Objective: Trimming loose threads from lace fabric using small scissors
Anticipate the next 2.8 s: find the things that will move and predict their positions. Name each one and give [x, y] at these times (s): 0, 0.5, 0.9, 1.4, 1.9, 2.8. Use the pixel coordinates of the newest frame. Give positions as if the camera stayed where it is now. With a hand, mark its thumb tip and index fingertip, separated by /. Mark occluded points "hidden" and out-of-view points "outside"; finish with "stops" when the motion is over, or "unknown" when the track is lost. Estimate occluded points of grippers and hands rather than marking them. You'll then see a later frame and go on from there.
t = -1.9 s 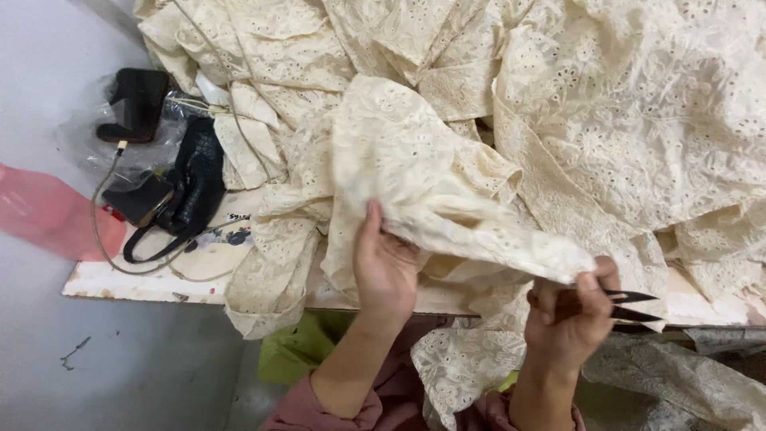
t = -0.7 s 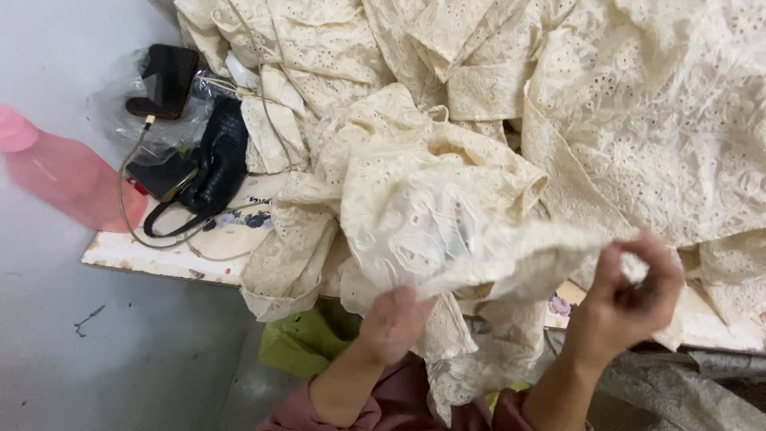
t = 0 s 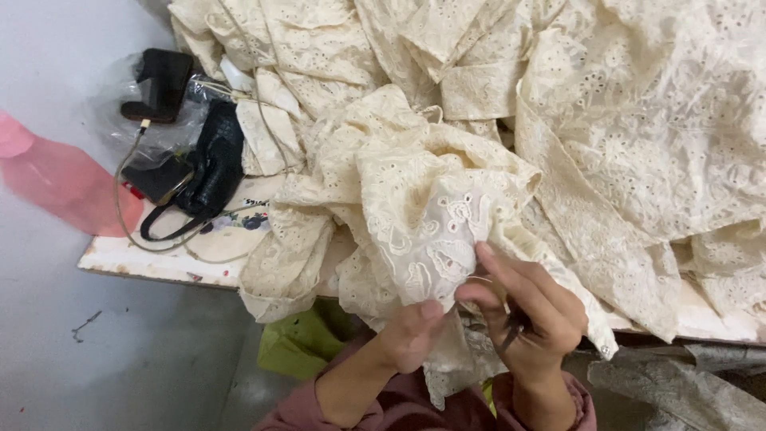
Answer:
small black thread snips: [515, 326] [518, 276] [490, 287] [487, 286] [485, 286] [618, 352]
left hand: [443, 326]/[438, 308] [418, 318]/[420, 314] [426, 314]/[436, 309] [437, 312]/[466, 288] [441, 310]/[471, 262] [389, 300]/[411, 296]
right hand: [456, 290]/[483, 257] [507, 283]/[529, 260] [481, 279]/[498, 275] [478, 288]/[497, 281] [475, 285]/[496, 279] [585, 292]/[577, 277]

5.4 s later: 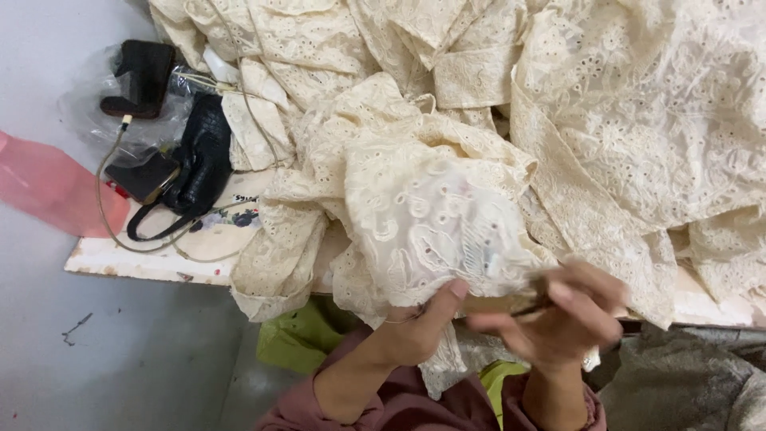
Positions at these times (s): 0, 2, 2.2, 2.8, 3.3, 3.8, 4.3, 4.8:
cream lace garment: [413, 218] [427, 210] [434, 210] [417, 205] [422, 206] [425, 207] [423, 207] [431, 205]
small black thread snips: [539, 293] [630, 374] [523, 301] [690, 276] [551, 260] [576, 270] [568, 255] [533, 292]
left hand: [468, 308]/[485, 308] [407, 254]/[410, 237] [414, 251]/[419, 246] [320, 249]/[346, 240] [396, 258]/[371, 215] [410, 271]/[436, 266] [432, 249]/[428, 291] [476, 261]/[476, 281]
right hand: [507, 290]/[542, 287] [613, 309]/[621, 306] [507, 257]/[521, 254] [656, 241]/[630, 254] [533, 218]/[527, 221] [564, 223]/[566, 219] [557, 216]/[556, 210] [494, 273]/[492, 286]

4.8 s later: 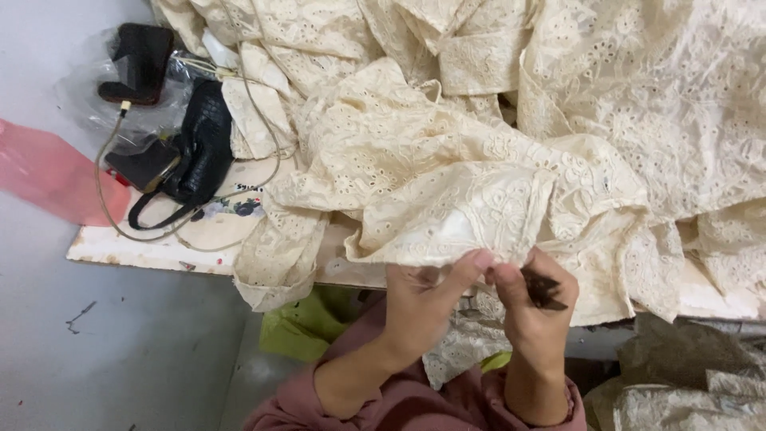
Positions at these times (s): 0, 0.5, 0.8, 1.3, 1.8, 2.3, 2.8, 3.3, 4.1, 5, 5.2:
small black thread snips: [541, 290] [537, 288] [517, 287] [509, 269] [522, 263] [513, 270] [507, 268] [533, 300] [499, 270] [598, 302] [553, 297]
left hand: [484, 258]/[483, 279] [469, 249]/[478, 269] [472, 250]/[478, 272] [474, 247]/[476, 269] [476, 251]/[470, 294] [472, 244]/[456, 292] [474, 247]/[475, 263] [484, 260]/[483, 298] [473, 251]/[478, 280] [473, 258]/[462, 313] [475, 265]/[484, 296]
right hand: [501, 271]/[498, 284] [527, 293]/[551, 260] [503, 282]/[538, 289] [501, 266]/[524, 273] [510, 263]/[539, 260] [505, 272]/[531, 269] [499, 269]/[524, 267] [505, 250]/[513, 255] [500, 277]/[515, 261] [546, 266]/[556, 262] [520, 271]/[513, 271]

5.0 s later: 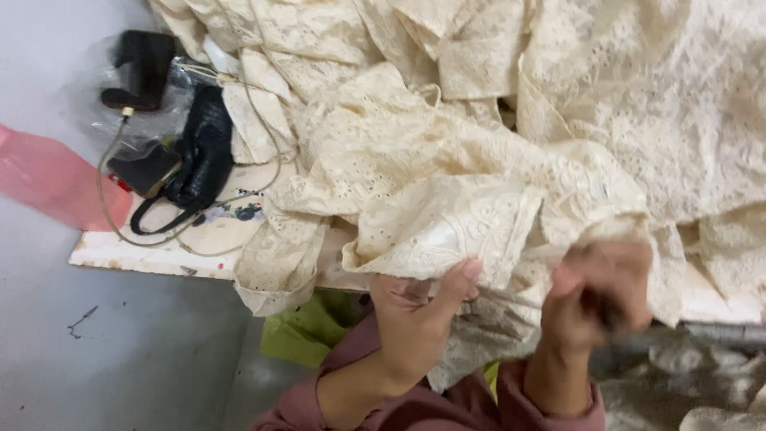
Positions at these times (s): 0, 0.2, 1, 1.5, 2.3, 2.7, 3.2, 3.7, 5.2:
small black thread snips: [602, 309] [556, 304] [571, 291] [507, 278] [515, 285] [506, 278] [525, 280] [577, 303] [563, 253]
left hand: [476, 264]/[464, 318] [478, 270]/[487, 301] [490, 271]/[482, 259] [485, 281]/[482, 292] [452, 253]/[448, 247] [381, 214]/[378, 220] [450, 279]/[451, 274] [445, 270]/[443, 272] [378, 194]/[403, 215]
right hand: [549, 272]/[559, 268] [523, 277]/[516, 277] [563, 290]/[562, 276] [503, 282]/[522, 269] [478, 282]/[511, 245] [476, 271]/[473, 244] [487, 259]/[474, 259] [518, 269]/[509, 275] [512, 245]/[512, 229]

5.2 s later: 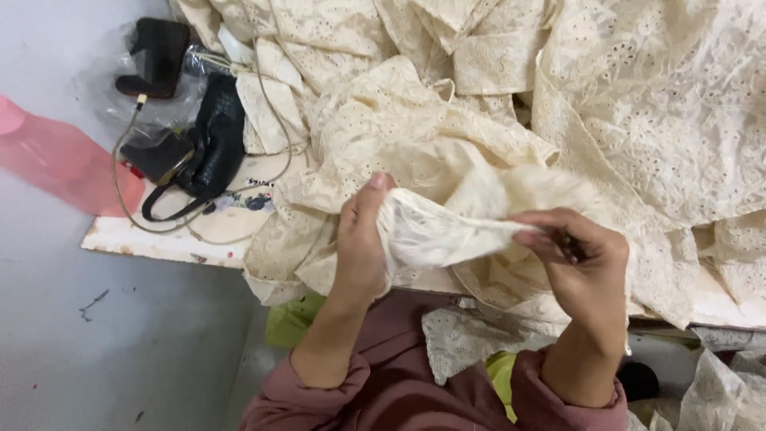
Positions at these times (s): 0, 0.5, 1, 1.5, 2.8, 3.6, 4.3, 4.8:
cream lace garment: [437, 204] [414, 198] [431, 206] [429, 204] [417, 197] [416, 197] [409, 205] [426, 213]
small black thread snips: [570, 247] [574, 245] [637, 247] [587, 237] [516, 258] [551, 256] [577, 261] [601, 252]
left hand: [384, 186]/[409, 208] [492, 266]/[496, 233] [427, 195]/[418, 217] [479, 256]/[462, 222] [483, 264]/[466, 225] [484, 268]/[471, 231] [500, 265]/[493, 221] [419, 191]/[409, 235]
right hand: [518, 239]/[518, 222] [526, 240]/[520, 228] [597, 245]/[575, 240] [548, 218]/[547, 202] [514, 265]/[526, 256] [526, 276]/[545, 230] [531, 257]/[524, 251] [567, 250]/[554, 256]

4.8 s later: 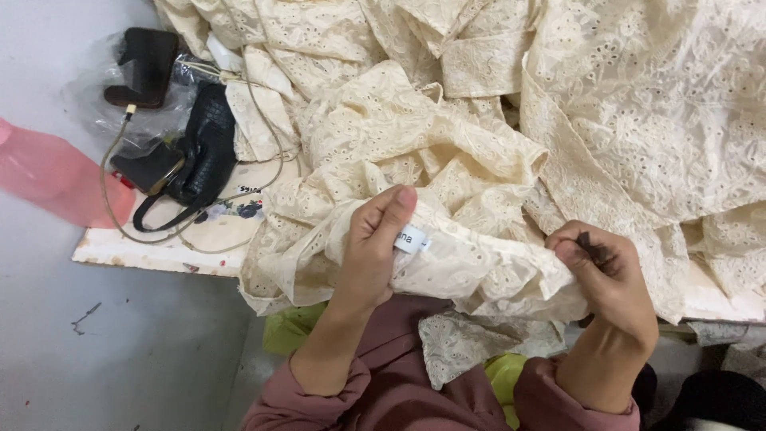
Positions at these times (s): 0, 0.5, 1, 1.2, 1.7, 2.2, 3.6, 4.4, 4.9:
cream lace garment: [419, 213] [410, 206] [410, 201] [408, 203] [445, 210] [425, 217] [462, 190] [403, 200] [417, 214]
small black thread snips: [592, 249] [558, 261] [570, 265] [649, 273] [764, 231] hidden [733, 114] [592, 245] [588, 276]
left hand: [410, 192]/[401, 235] [436, 218]/[456, 226] [475, 274]/[434, 231] [461, 237]/[414, 216] [390, 190]/[413, 162] [403, 96]/[448, 89] [393, 104]/[434, 107] [497, 224]/[513, 190] [448, 226]/[450, 220]
right hand: [559, 248]/[546, 254] [510, 285]/[506, 272] [517, 250]/[520, 250] [617, 237]/[577, 260] [721, 178]/[725, 205] [545, 240]/[601, 227] [709, 110]/[732, 85] [552, 203]/[542, 214] [534, 258]/[536, 231]

